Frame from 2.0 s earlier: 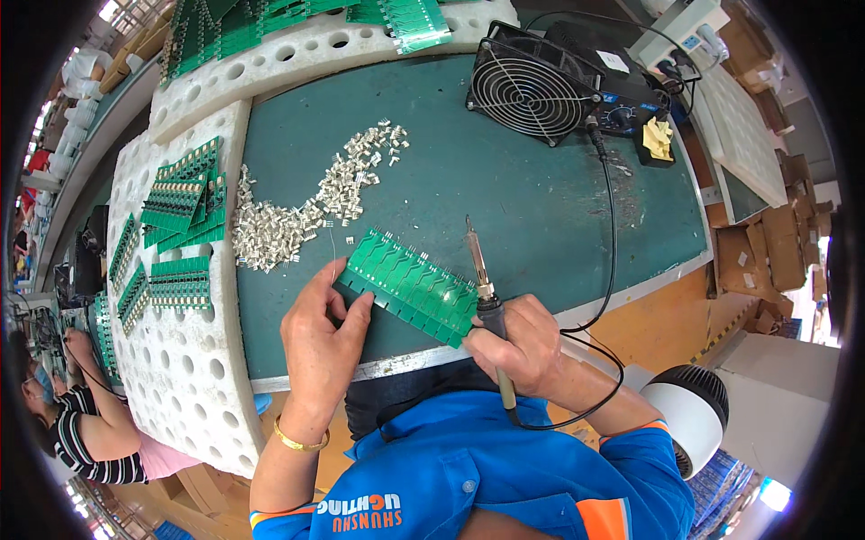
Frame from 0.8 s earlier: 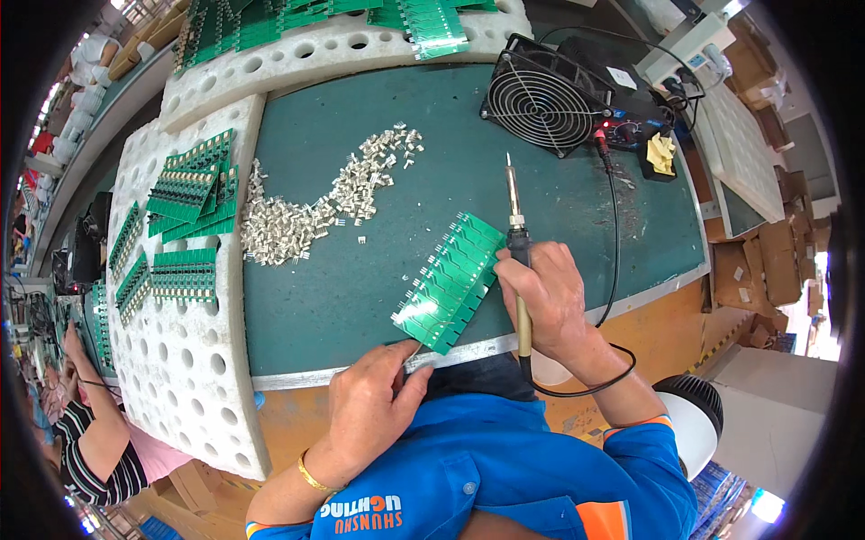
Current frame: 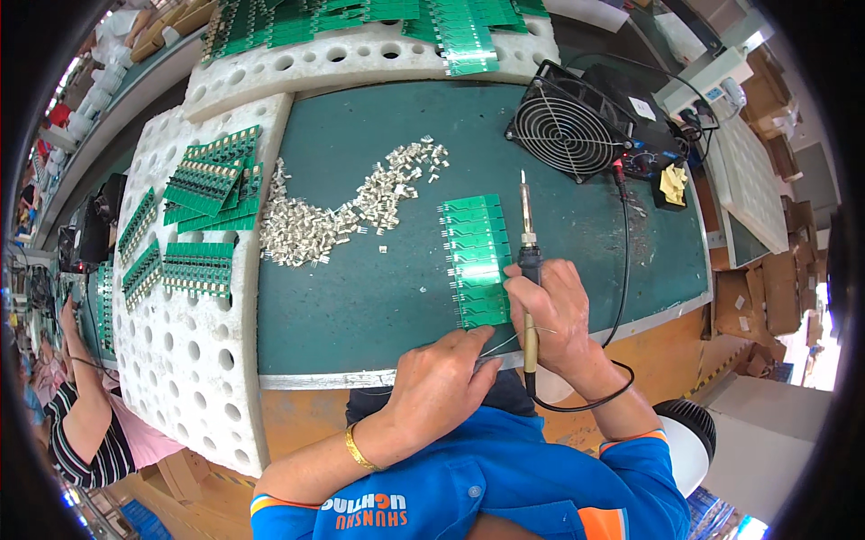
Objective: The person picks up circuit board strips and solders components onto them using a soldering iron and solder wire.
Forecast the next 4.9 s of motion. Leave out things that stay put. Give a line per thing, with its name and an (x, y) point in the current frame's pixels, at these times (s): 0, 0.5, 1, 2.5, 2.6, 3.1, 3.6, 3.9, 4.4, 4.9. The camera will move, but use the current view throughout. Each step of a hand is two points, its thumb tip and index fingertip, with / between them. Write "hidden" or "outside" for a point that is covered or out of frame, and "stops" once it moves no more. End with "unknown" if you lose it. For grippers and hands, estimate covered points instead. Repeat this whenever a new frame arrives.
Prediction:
green circuit board strip: (197, 267) (197, 267) (197, 267) (183, 268) (218, 276) (400, 327) stops
soldering iron: (528, 270) (520, 279) (519, 292) (525, 304) (526, 307) (535, 314) (494, 341) (474, 346) (484, 349) (446, 346)
thin solder wire: (495, 347) (180, 379) (150, 271) (101, 322) (119, 337) (422, 464) (433, 446) (434, 439) (420, 424) (412, 391)
left hand: (492, 360)/(490, 328) (159, 311)/(160, 305) (173, 278)/(170, 291) (129, 294)/(121, 276) (166, 325)/(147, 298) (386, 402)/(402, 385) (406, 401)/(420, 390) (404, 393)/(420, 387) (399, 420)/(388, 406) (393, 408)/(393, 399)
right hand: (512, 304)/(509, 279) (502, 307)/(497, 301) (497, 323)/(494, 311) (503, 327)/(504, 321) (504, 331)/(505, 325) (508, 340)/(514, 334) (476, 363)/(475, 360) (463, 371)/(456, 368) (462, 374)/(464, 371) (418, 392)/(430, 377)

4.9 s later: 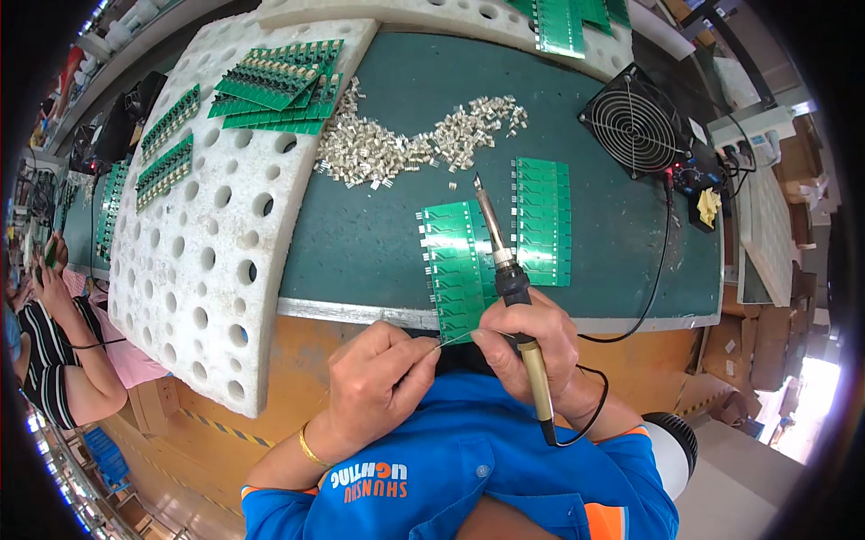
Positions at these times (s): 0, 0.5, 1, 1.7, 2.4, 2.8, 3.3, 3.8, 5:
soldering iron: (514, 290) (543, 244) (499, 266) (488, 264) (485, 263) (483, 268) (481, 278) hidden (479, 281)
thin solder wire: (454, 339) (392, 266) (390, 246) (390, 243) (393, 244) stops
left hand: (429, 355)/(433, 345) (364, 301)/(363, 303) (363, 281)/(364, 283) (366, 278)/(364, 279) (369, 278)/(368, 278) stops
right hand: (469, 337)/(495, 319) (505, 288)/(525, 266) (501, 293)/(502, 265) (491, 281)/(492, 266) (484, 284)/(487, 267) (482, 292)/(483, 274) (479, 302)/(482, 283) unknown

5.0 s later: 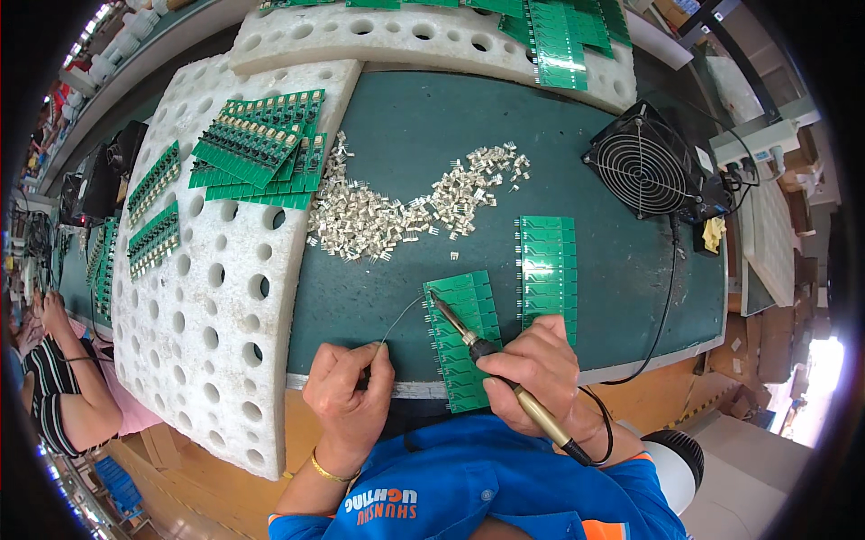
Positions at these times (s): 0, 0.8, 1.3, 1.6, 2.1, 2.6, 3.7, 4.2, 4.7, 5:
soldering iron: (485, 354) (498, 349) (495, 357) (490, 355) (490, 356) (489, 359) (489, 367) (490, 366) (566, 363) (710, 315)
thin solder wire: (400, 317) (392, 326) (401, 327) (402, 327) (403, 326) (404, 327) (406, 331) (406, 331) (383, 323) (381, 309)
right hand: (485, 377)/(486, 363) (498, 373)/(501, 355) (497, 379)/(500, 361) (493, 375)/(495, 358) (492, 376)/(495, 360) (493, 378)/(496, 362) (491, 390)/(494, 370) (492, 390)/(493, 370) (557, 385)/(570, 367) (703, 320)/(714, 309)

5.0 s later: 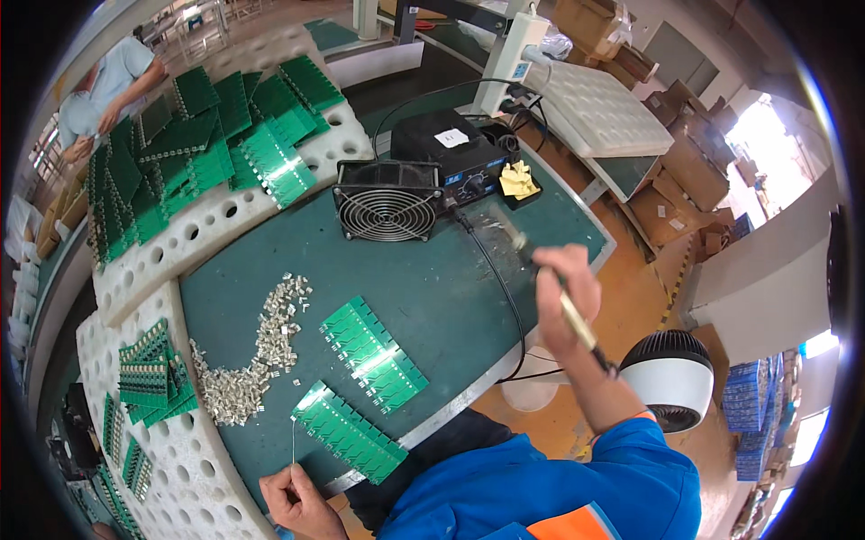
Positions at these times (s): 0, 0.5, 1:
soldering iron: (539, 263) (526, 159) (466, 322)
right hand: (539, 271)/(537, 257) (512, 149)/(513, 137) (482, 340)/(468, 324)

